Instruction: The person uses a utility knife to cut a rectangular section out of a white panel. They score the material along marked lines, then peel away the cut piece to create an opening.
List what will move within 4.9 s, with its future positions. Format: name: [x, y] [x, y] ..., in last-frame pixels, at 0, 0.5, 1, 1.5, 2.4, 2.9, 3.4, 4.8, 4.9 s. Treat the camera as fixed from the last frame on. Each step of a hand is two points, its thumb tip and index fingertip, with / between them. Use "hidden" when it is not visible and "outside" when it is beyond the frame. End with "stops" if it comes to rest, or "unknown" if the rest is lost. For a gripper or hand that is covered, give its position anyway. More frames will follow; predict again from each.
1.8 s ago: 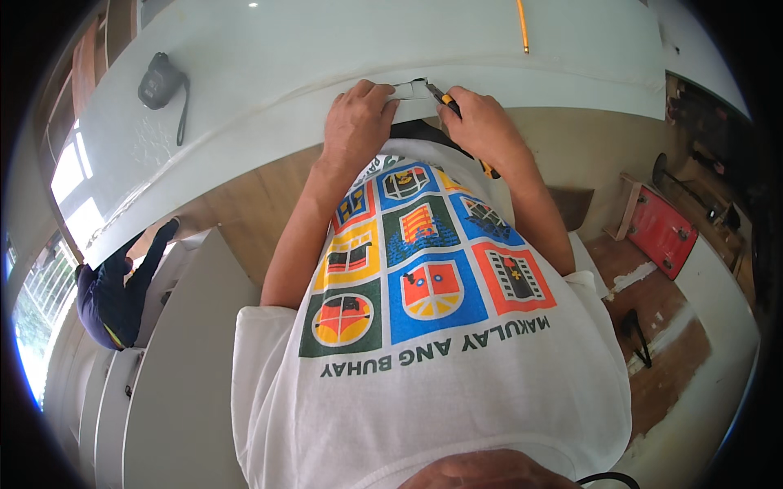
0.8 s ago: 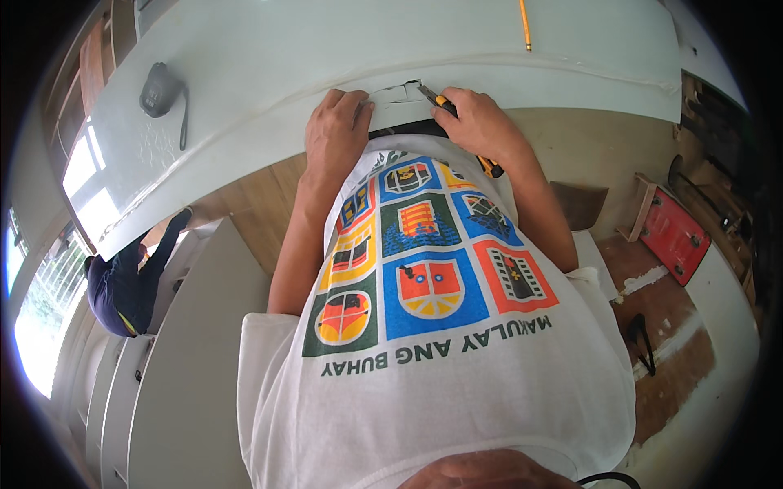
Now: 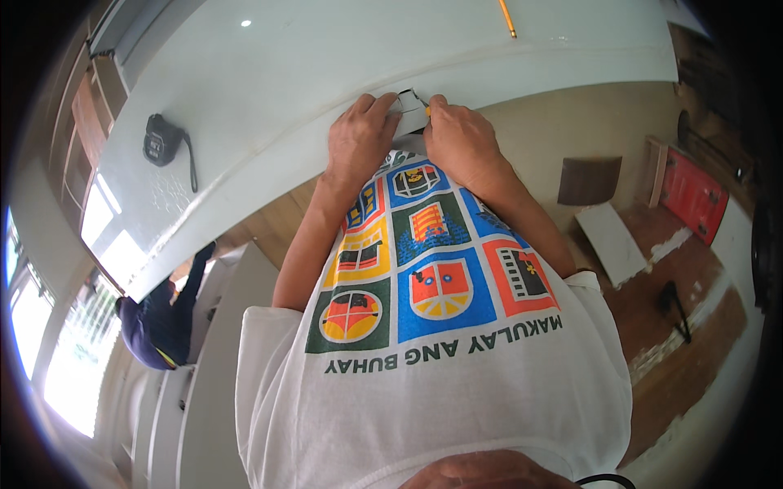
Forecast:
yellow and black utility knife: [431, 114] [498, 117] [526, 117] [484, 117] [455, 110] [465, 120] [520, 95] [543, 98] [540, 98]
small white rectangular panel piece: [405, 103] [405, 103] [405, 103] [446, 105] [390, 114] [378, 29] [279, 46] hidden hidden
left hand: [395, 115]/[393, 97] [417, 107]/[421, 95] [443, 107]/[446, 95] [434, 105]/[437, 99] [385, 109]/[383, 105] [380, 28]/[381, 31] [295, 51]/[274, 49] [507, 148]/[472, 97] [516, 140]/[471, 95]
right hand: [431, 123]/[439, 119] [494, 118]/[500, 116] [516, 119]/[516, 121] [473, 119]/[473, 113] [440, 111]/[446, 110] [451, 118]/[454, 118] [499, 91]/[515, 93] [538, 59]/[526, 79] [535, 56]/[522, 77]

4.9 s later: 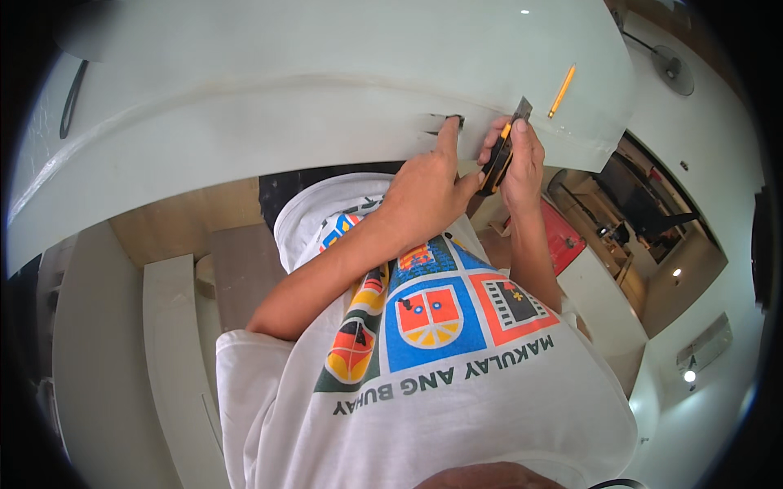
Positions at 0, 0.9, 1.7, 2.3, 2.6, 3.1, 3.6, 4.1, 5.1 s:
yellow and black utility knife: [503, 149] [475, 143] [472, 143] [465, 132] [465, 133] [467, 134] [462, 127] [493, 153] [475, 142]
left hand: [477, 178]/[447, 122] [462, 151]/[436, 124] [458, 153]/[436, 129] [437, 135]/[436, 112] [409, 103]/[414, 91] [421, 122]/[431, 112] [422, 119]/[428, 109] [418, 123]/[426, 119] [431, 127]/[439, 122]
right hand: [521, 120]/[493, 125] [467, 137]/[471, 141] [465, 141]/[473, 151] [464, 146]/[471, 147] [463, 152]/[471, 154] [466, 155]/[472, 157] [464, 146]/[469, 148] [485, 153]/[489, 165] [471, 151]/[477, 161]

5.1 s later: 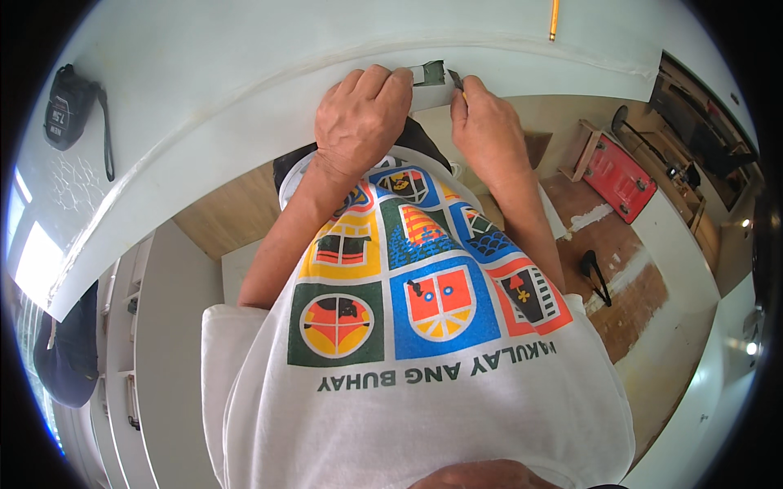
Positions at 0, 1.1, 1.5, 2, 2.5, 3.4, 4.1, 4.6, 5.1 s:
yellow and black utility knife: [459, 84] [462, 85] [465, 84] [470, 78] [506, 108] [480, 63] [547, 24] [464, 52] [442, 58]
left hand: [401, 84]/[404, 78] [412, 89]/[418, 82] [416, 92]/[423, 84] [420, 92]/[430, 80] [442, 100]/[448, 82] [410, 95]/[402, 92] [436, 74]/[435, 72] [398, 78]/[382, 59] [401, 77]/[379, 64]
right hand: [456, 95]/[467, 103] [456, 99]/[466, 105] [462, 98]/[472, 105] [469, 93]/[477, 100] [493, 99]/[502, 106] [488, 70]/[472, 49] [529, 32]/[530, 24] [447, 61]/[456, 50] [424, 64]/[442, 61]

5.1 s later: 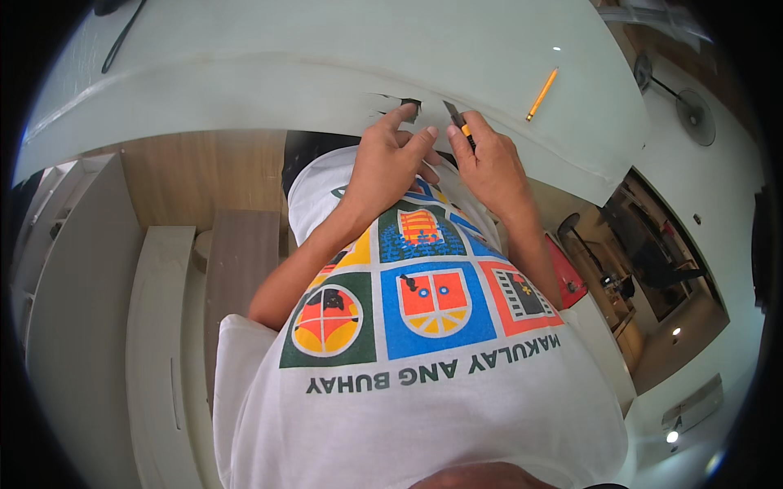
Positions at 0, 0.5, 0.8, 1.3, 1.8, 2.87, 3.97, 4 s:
yellow and black utility knife: [466, 131] [484, 95] [504, 63] [538, 59] outside hidden outside outside
left hand: [433, 132]/[412, 114] [439, 98]/[427, 92] [465, 80]/[440, 71] [525, 55]/[479, 38] [379, 60]/[375, 46] [374, 88]/[370, 81] [320, 24]/[321, 7] [319, 27]/[320, 10]
right hand: [452, 130]/[463, 133] [461, 89]/[474, 91] [482, 59]/[490, 61] [519, 42]/[519, 51] outside outside outside outside

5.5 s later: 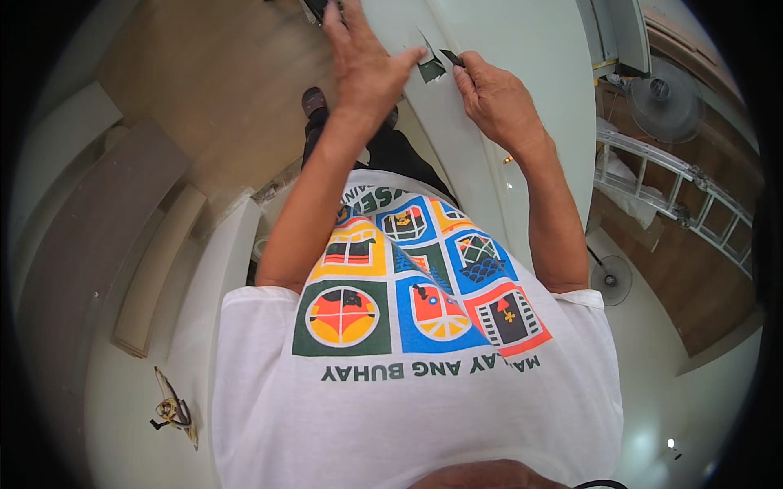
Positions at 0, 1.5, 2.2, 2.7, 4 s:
left hand: [408, 34]/outside [434, 56]/[393, 35] [438, 59]/[391, 38] [429, 53]/[390, 35] [431, 52]/[391, 33]
right hand: [455, 71]/[465, 72] [469, 73]/[476, 76] [467, 71]/[470, 70] [466, 76]/[476, 83] [462, 82]/[474, 87]

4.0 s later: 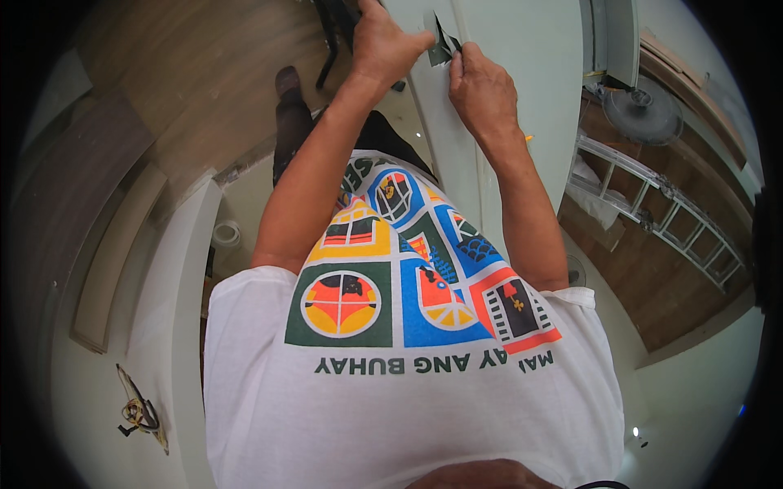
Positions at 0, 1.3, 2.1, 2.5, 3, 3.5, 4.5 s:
yellow and black utility knife: [458, 48] [456, 47] [460, 48] [466, 44] [490, 58] [476, 55] [468, 54]
left hand: [427, 26]/[387, 4] [430, 34]/[390, 9] [441, 43]/[397, 18] [447, 38]/[403, 11] [452, 41]/[399, 13] [453, 37]/[402, 8] [456, 40]/[410, 14]
right hand: [454, 60]/[464, 66] [465, 73]/[466, 72] [469, 72]/[473, 73] [470, 52]/[480, 58] [483, 64]/[491, 68] [473, 61]/[484, 67] [475, 70]/[479, 70]

